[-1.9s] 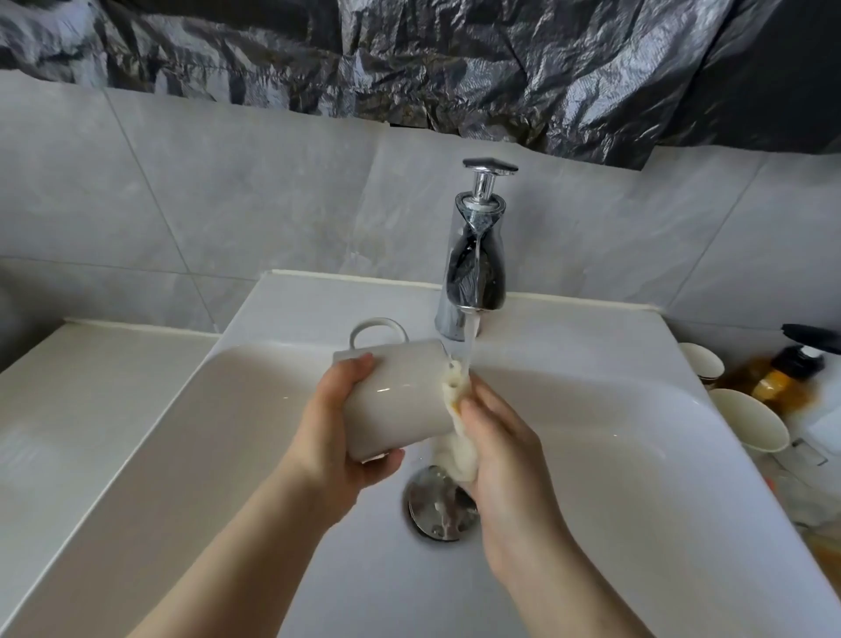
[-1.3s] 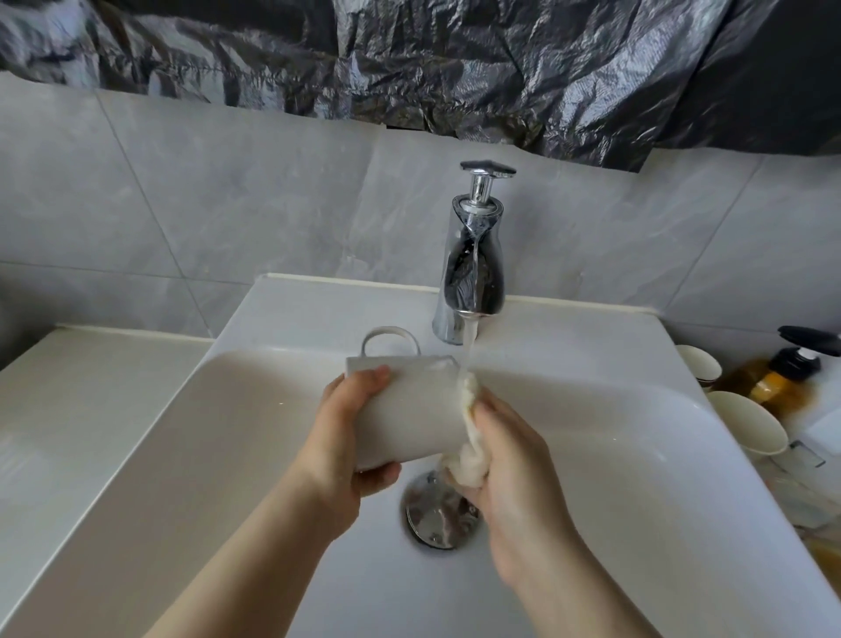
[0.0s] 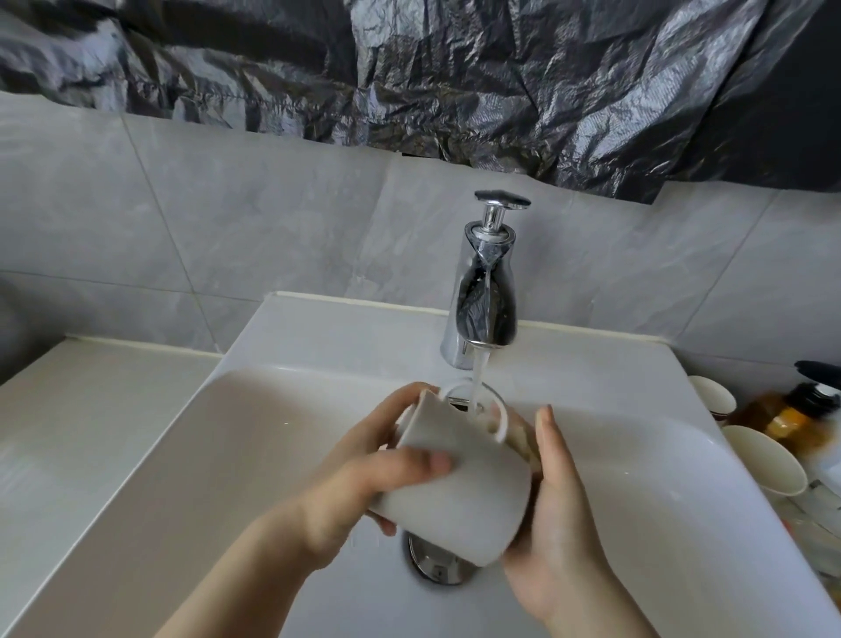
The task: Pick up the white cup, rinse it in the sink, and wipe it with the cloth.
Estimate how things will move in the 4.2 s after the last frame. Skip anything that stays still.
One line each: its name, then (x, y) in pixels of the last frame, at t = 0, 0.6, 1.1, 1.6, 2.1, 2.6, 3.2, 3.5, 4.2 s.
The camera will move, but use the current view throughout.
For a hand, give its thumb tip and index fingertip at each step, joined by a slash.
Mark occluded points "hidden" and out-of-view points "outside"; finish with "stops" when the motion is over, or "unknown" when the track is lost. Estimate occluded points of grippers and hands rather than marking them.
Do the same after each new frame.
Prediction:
white mug: (457, 481) (430, 467) (441, 458) (433, 459) (431, 439) (454, 448) (412, 452) (411, 454) (398, 447)
cream cloth: (520, 441) (503, 450) (494, 430) (463, 439) (453, 413) (497, 440) (490, 505) (505, 498) (477, 499)
left hand: (438, 471)/(453, 397) (407, 386)/(358, 381) (448, 420)/(436, 425) (423, 414)/(460, 440) (433, 395)/(467, 414) (437, 400)/(450, 414) (396, 407)/(419, 413) (396, 407)/(421, 421) (383, 390)/(402, 416)
right hand: (510, 406)/(460, 405) (456, 446)/(457, 412) (483, 415)/(474, 378) (467, 434)/(457, 404) (467, 385)/(471, 349) (515, 396)/(503, 447) (452, 457)/(459, 401) (472, 530)/(441, 454) (425, 543)/(403, 471)

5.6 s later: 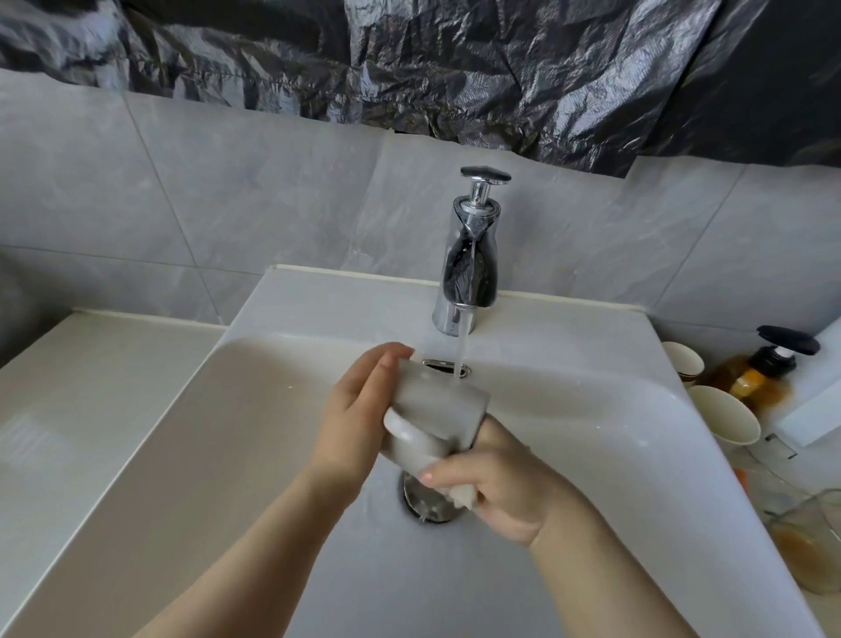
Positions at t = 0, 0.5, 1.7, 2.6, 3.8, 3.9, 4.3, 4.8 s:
white mug: (431, 418) (439, 425) (437, 415) (459, 426) (444, 417) (448, 416) (445, 418) (450, 424)
cream cloth: (461, 495) (462, 489) (476, 489) (499, 481) (477, 486) (475, 486) (471, 495) (483, 496)
left hand: (399, 352)/(416, 357) (417, 359)/(426, 351) (395, 336)/(435, 346) (435, 370)/(448, 348) (411, 363)/(443, 377) (420, 355)/(437, 349) (435, 375)/(433, 346) (428, 356)/(438, 352)
right hand: (415, 486)/(381, 414) (424, 471)/(398, 426) (431, 464)/(409, 411) (460, 394)/(436, 384) (418, 491)/(392, 433) (441, 472)/(403, 397) (423, 468)/(400, 421) (423, 448)/(412, 409)

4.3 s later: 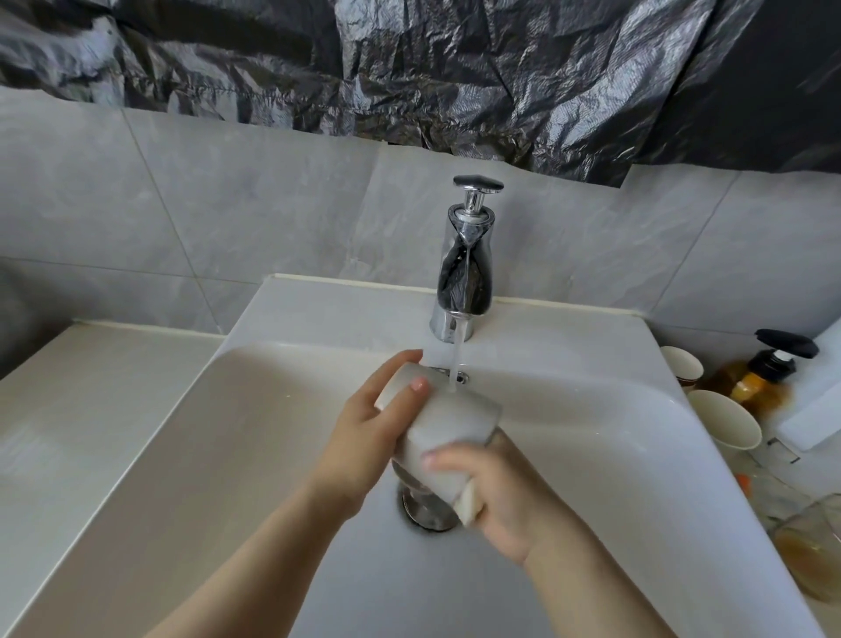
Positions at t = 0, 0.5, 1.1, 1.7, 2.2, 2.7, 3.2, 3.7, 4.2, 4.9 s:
white mug: (443, 425) (448, 431) (455, 430) (448, 443) (409, 403) (432, 419) (403, 454) (379, 473) (288, 374) (278, 266)
cream cloth: (469, 502) (481, 503) (499, 487) (518, 499) (465, 483) (504, 443) (505, 492) (475, 506) (399, 423) (365, 353)
left hand: (432, 382)/(430, 353) (425, 363)/(435, 359) (422, 373)/(438, 351) (443, 393)/(445, 373) (375, 366)/(416, 387) (455, 444)/(427, 363) (418, 498)/(409, 377) (330, 479)/(406, 385) (330, 413)/(268, 304) (330, 279)/(269, 246)
right hand: (421, 476)/(398, 429) (421, 455)/(410, 416) (468, 458)/(412, 393) (440, 425)/(439, 423) (428, 438)/(439, 450) (479, 423)/(481, 424) (476, 466)/(487, 475) (451, 494)/(452, 478) (397, 393)/(398, 415) (374, 331)/(363, 329)

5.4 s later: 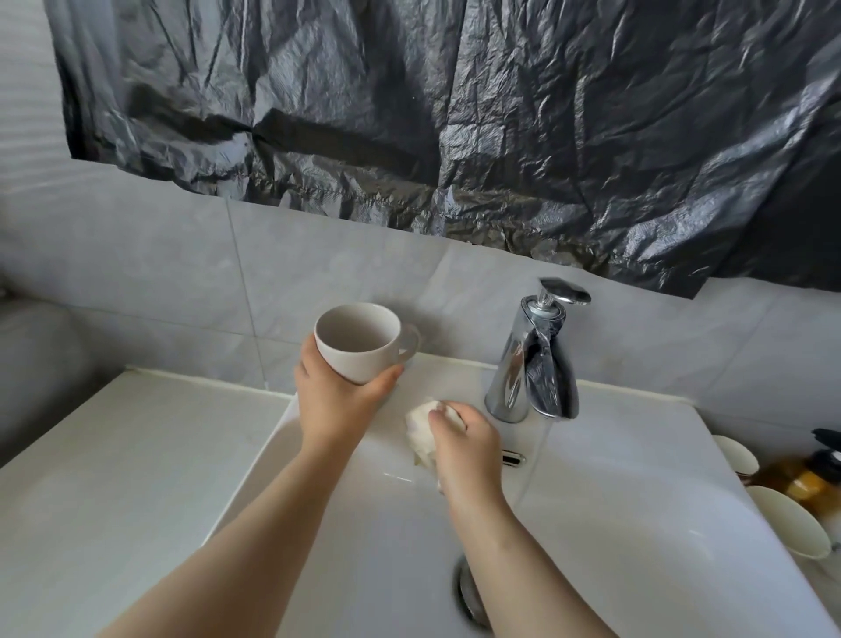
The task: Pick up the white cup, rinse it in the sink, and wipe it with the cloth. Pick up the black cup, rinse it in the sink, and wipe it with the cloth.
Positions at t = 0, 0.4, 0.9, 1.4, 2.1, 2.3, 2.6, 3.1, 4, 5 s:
black mug: outside outside outside outside outside outside outside outside (683, 582) (526, 554)
cream cloth: (423, 433) (464, 506) outside outside outside outside outside outside outside outside
left hand: (401, 370)/(337, 333) (384, 427)/(362, 405) outside outside outside outside outside outside (731, 627)/outside (494, 554)/(493, 627)
right hand: (434, 410)/(428, 409) (475, 472)/(469, 477) outside outside outside outside outside outside outside (624, 576)/(644, 619)

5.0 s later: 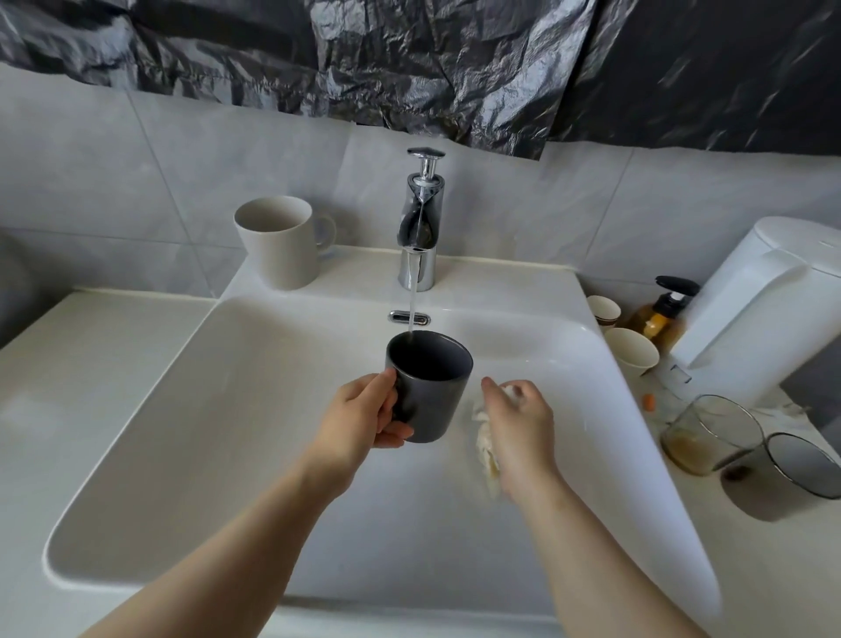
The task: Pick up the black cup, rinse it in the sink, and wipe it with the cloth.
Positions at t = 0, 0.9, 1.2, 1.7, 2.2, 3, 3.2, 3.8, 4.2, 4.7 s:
black mug: (428, 384) (411, 353) (390, 345) (410, 354) (418, 353) (413, 354) (400, 352) (394, 345) (370, 371) (355, 378)
cream cloth: (486, 441) (474, 417) (472, 411) (473, 413) (474, 408) (472, 419) (472, 415) (472, 414) (474, 425) (480, 435)
left hand: (388, 369)/(381, 407) (375, 355)/(369, 388) (358, 350)/(353, 381) (374, 363)/(369, 392) (376, 358)/(375, 386) (374, 354)/(370, 389) (371, 355)/(367, 389) (374, 356)/(361, 389) (353, 376)/(340, 404) (344, 384)/(328, 411)
right hand: (488, 378)/(497, 401) (482, 366)/(485, 386) (481, 380)/(478, 374) (490, 378)/(493, 389) (482, 377)/(484, 379) (490, 375)/(492, 390) (485, 380)/(483, 387) (487, 380)/(484, 385) (489, 387)/(488, 395) (493, 391)/(492, 403)

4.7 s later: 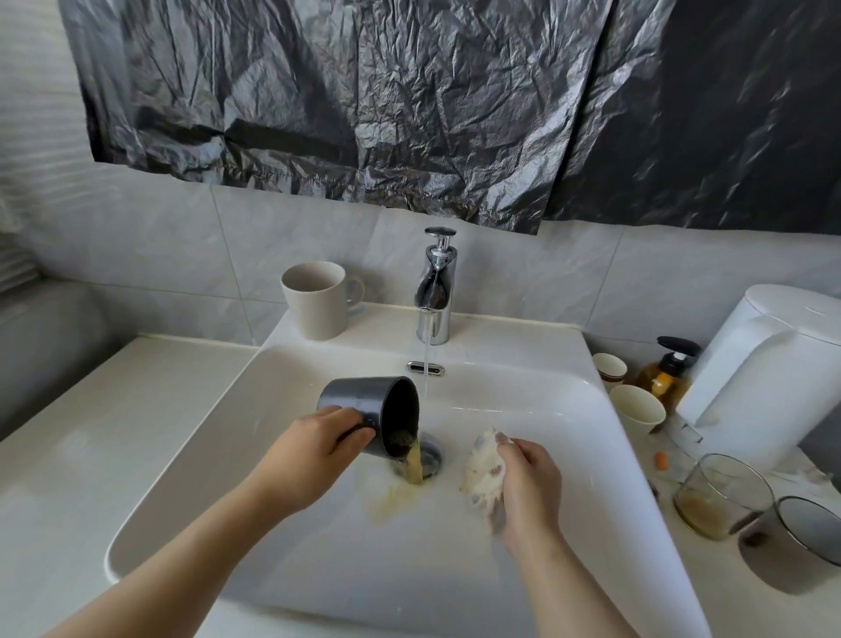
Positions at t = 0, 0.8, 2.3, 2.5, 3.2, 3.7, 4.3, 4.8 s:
black mug: (373, 416) (383, 390) (438, 391) (433, 385) (408, 369) (421, 390) (426, 387) (405, 387)
cream cloth: (485, 478) (485, 475) (465, 399) (460, 404) (427, 389) (445, 389) (451, 411) (436, 350)
left hand: (364, 422)/(349, 446) (386, 426)/(374, 439) (413, 361)/(408, 390) (423, 362)/(405, 383) (414, 348)/(422, 350) (422, 350)/(423, 355) (410, 347)/(413, 351) (410, 351)/(415, 352)
right hand: (498, 436)/(496, 447) (498, 436)/(498, 447) (473, 356)/(472, 387) (475, 361)/(455, 386) (416, 370)/(406, 346) (441, 349)/(446, 343) (451, 361)/(445, 339) (412, 370)/(400, 341)

